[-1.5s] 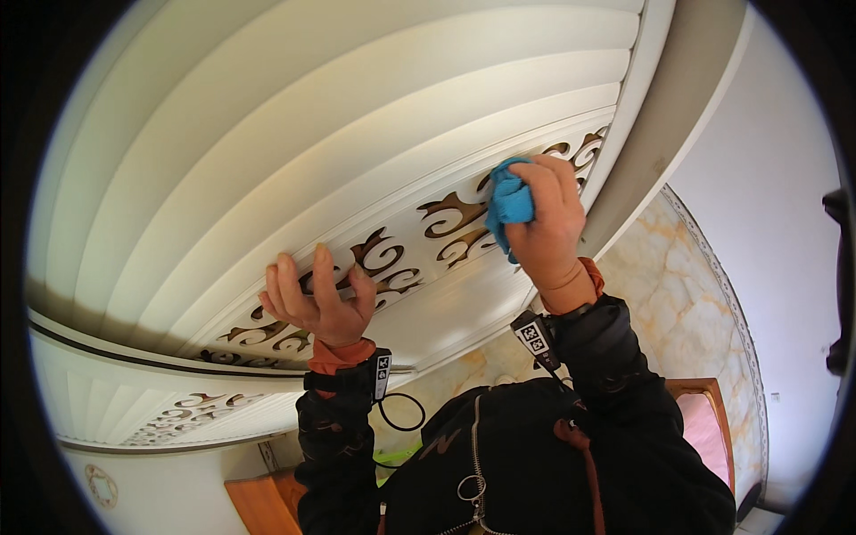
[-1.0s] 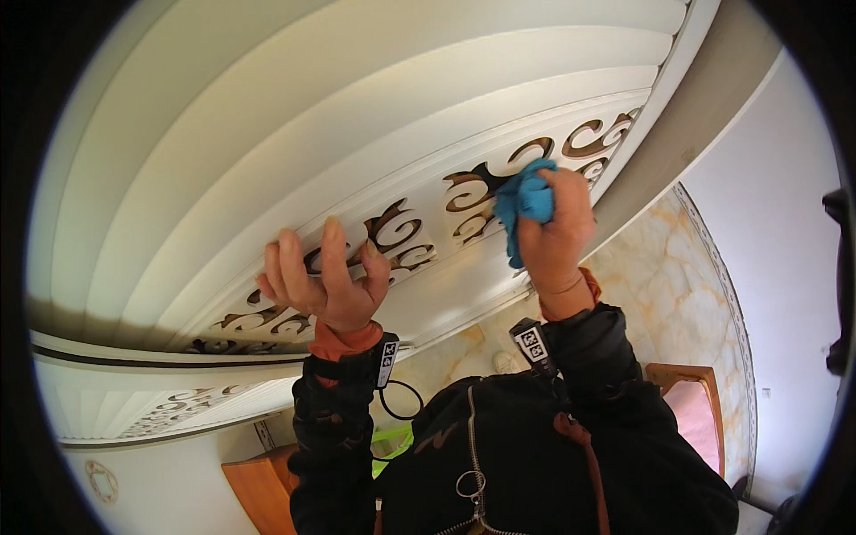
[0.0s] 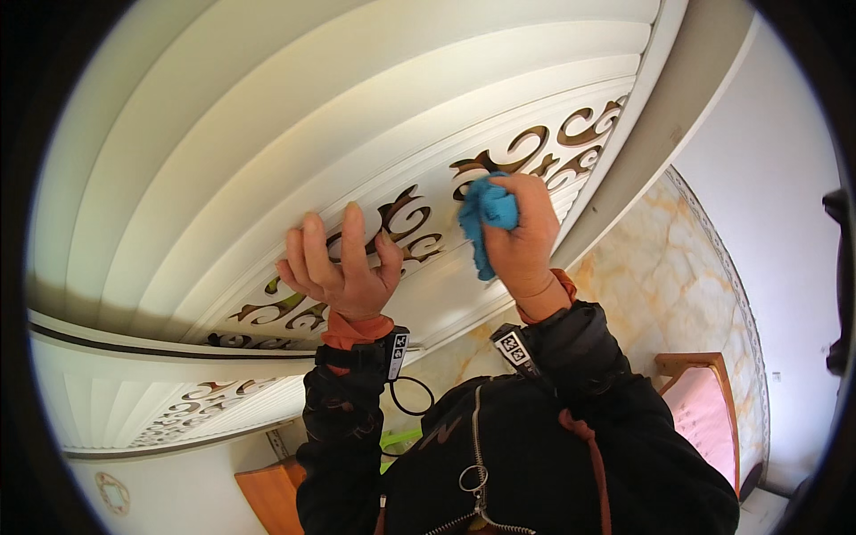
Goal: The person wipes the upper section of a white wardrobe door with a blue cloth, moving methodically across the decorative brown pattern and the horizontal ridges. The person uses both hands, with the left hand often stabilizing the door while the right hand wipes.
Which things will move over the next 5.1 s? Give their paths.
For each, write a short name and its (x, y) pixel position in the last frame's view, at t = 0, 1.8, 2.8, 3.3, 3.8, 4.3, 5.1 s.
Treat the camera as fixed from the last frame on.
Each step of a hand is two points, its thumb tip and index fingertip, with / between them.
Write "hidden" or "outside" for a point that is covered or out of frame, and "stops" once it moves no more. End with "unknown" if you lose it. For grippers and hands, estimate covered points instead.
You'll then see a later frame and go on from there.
blue cloth: (484, 217) (472, 271) (561, 142) (573, 165) (576, 153) (579, 163) (535, 170)
left hand: (378, 231)/(354, 204) (447, 251)/(449, 207) (489, 236)/(486, 193) (483, 232)/(480, 192) stops
right hand: (493, 201)/(497, 180) (472, 273)/(466, 249) (554, 153)/(574, 116) (568, 173)/(577, 142) (574, 159)/(590, 126) (581, 161)/(592, 138) (533, 175)/(545, 140)

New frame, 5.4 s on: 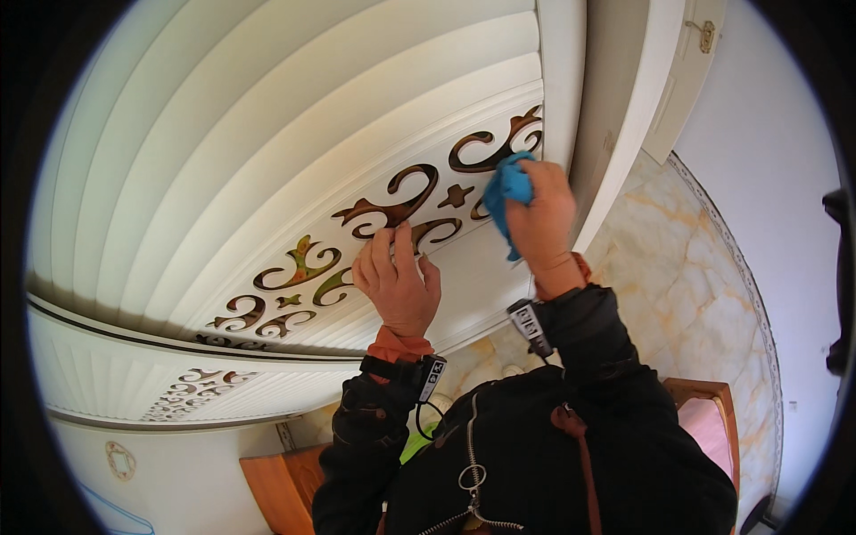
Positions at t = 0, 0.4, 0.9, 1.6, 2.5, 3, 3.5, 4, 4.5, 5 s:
blue cloth: (508, 191) (505, 197) (515, 201) (471, 220) (471, 229) (474, 221) (450, 236) (470, 239) (470, 239) (495, 217)
right hand: (514, 193)/(514, 162) (520, 196)/(515, 165) (527, 194)/(525, 162) (478, 226)/(475, 190) (485, 231)/(477, 200) (487, 228)/(481, 195) (465, 241)/(454, 203) (475, 241)/(467, 201) (482, 246)/(466, 208) (507, 225)/(497, 188)

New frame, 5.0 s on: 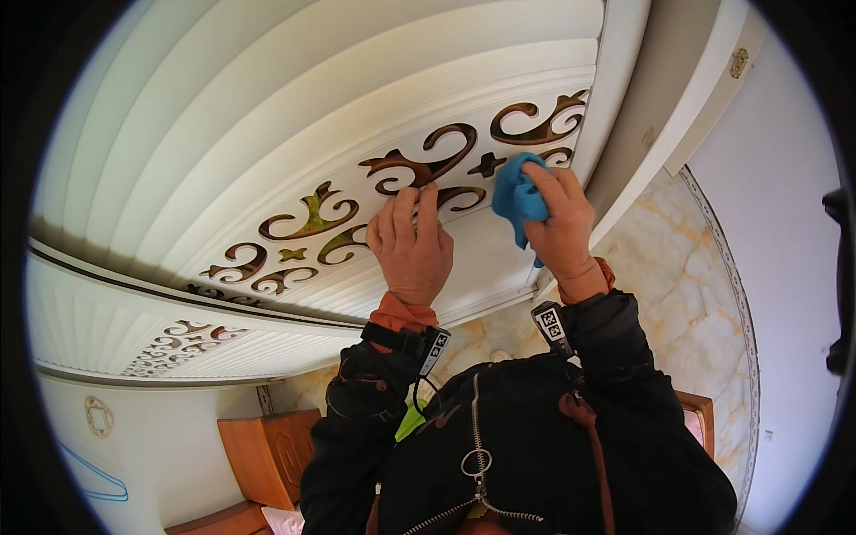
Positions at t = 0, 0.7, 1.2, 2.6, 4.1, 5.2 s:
blue cloth: (519, 194) (481, 198) (477, 203) (526, 210) (536, 206) (547, 179)
right hand: (529, 204)/(526, 165) (491, 210)/(489, 168) (492, 222)/(490, 183) (535, 215)/(542, 190) (540, 204)/(547, 182) (550, 187)/(558, 153)

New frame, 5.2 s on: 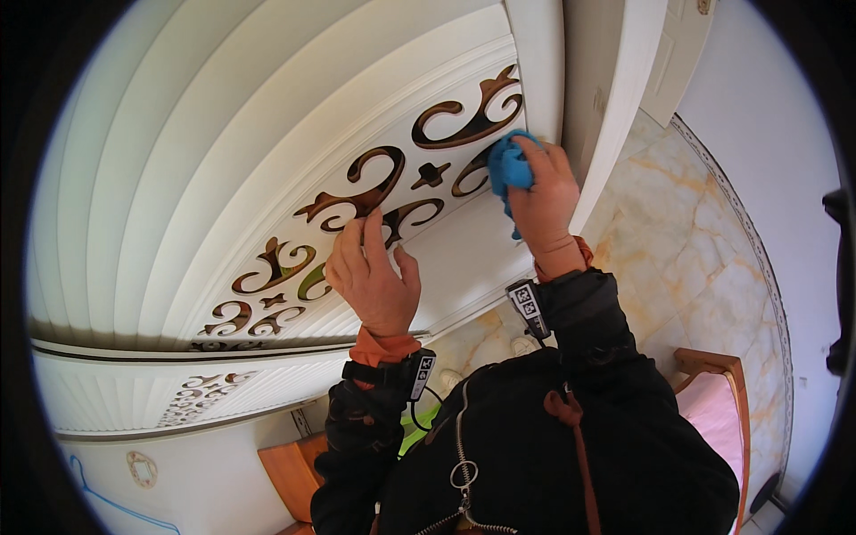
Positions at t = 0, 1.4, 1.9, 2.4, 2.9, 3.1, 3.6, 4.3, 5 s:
blue cloth: (510, 169) (502, 190) (503, 203) (449, 260) (432, 83) (292, 192) (488, 54) (243, 234) (177, 324)
left hand: (394, 252)/(376, 212) (398, 253)/(375, 215) (398, 256)/(379, 213) (405, 258)/(386, 214) (237, 271)/(206, 256) (240, 267)/(208, 254) (238, 274)/(207, 259) (258, 261)/(202, 233) (194, 312)/(161, 316)
right hand: (516, 176)/(514, 138) (510, 200)/(509, 169) (509, 200)/(515, 178) (447, 257)/(442, 234) (440, 96)/(420, 48) (309, 200)/(283, 181) (483, 51)/(496, 17) (292, 254)/(241, 210) (414, 69)/(404, 37)

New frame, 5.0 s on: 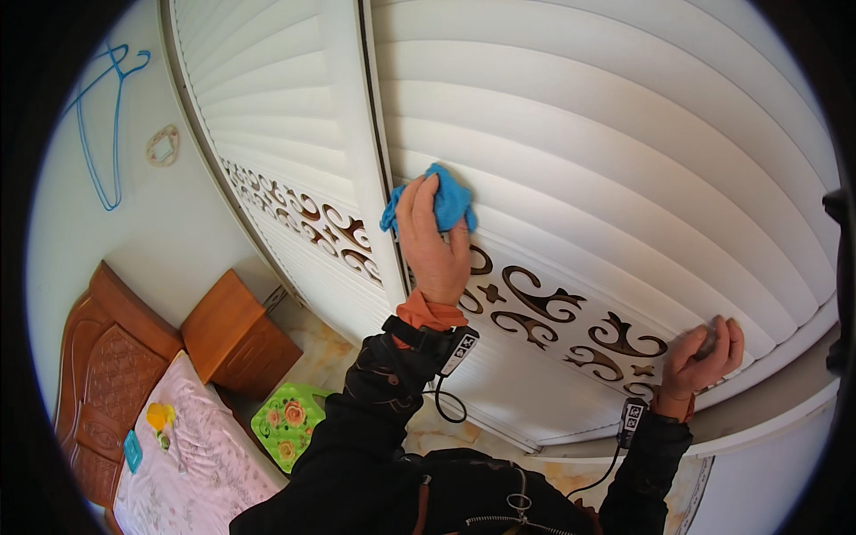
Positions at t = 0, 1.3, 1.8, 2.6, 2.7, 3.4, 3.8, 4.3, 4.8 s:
blue cloth: (439, 202) (638, 273) (689, 281) (716, 280) (707, 271) (409, 134) (592, 161) (808, 311) (732, 203)
left hand: (456, 218)/(446, 182) (676, 353)/(693, 280) (689, 393)/(729, 300) (497, 216)/(468, 157) (497, 218)/(468, 160) (492, 262)/(482, 212) (479, 182)/(448, 121) (482, 150)/(448, 89) (504, 165)/(461, 100)
right hand: (706, 329)/(724, 317) (686, 331)/(696, 323) (668, 320)/(699, 302) (706, 290)/(741, 282) (696, 278)/(729, 268) (416, 150)/(413, 127) (609, 179)/(620, 138) (796, 308)/(819, 302) (713, 203)/(753, 184)

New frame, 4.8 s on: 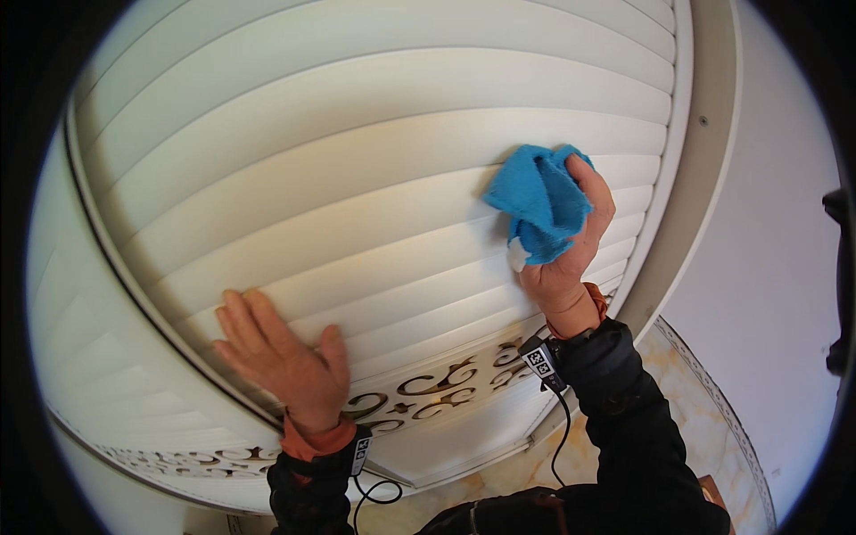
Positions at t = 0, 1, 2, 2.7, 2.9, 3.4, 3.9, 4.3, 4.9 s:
blue cloth: (540, 199) (261, 267) (414, 122) (400, 89) (541, 68) outside (182, 27) outside (634, 218)
left hand: (329, 323)/(251, 290) (334, 330)/(248, 301) (342, 261)/(256, 204) (332, 257)/(227, 199) (329, 235)/(228, 173) (339, 191)/(245, 113) (335, 203)/(246, 124) (329, 200)/(241, 124) (313, 207)/(229, 144)
right hand: (523, 212)/(551, 169) (306, 266)/(278, 239) (440, 146)/(426, 87) (449, 106)/(419, 50) (551, 89)/(558, 40) (504, 18)/outside (243, 7)/outside outside (608, 228)/(638, 200)

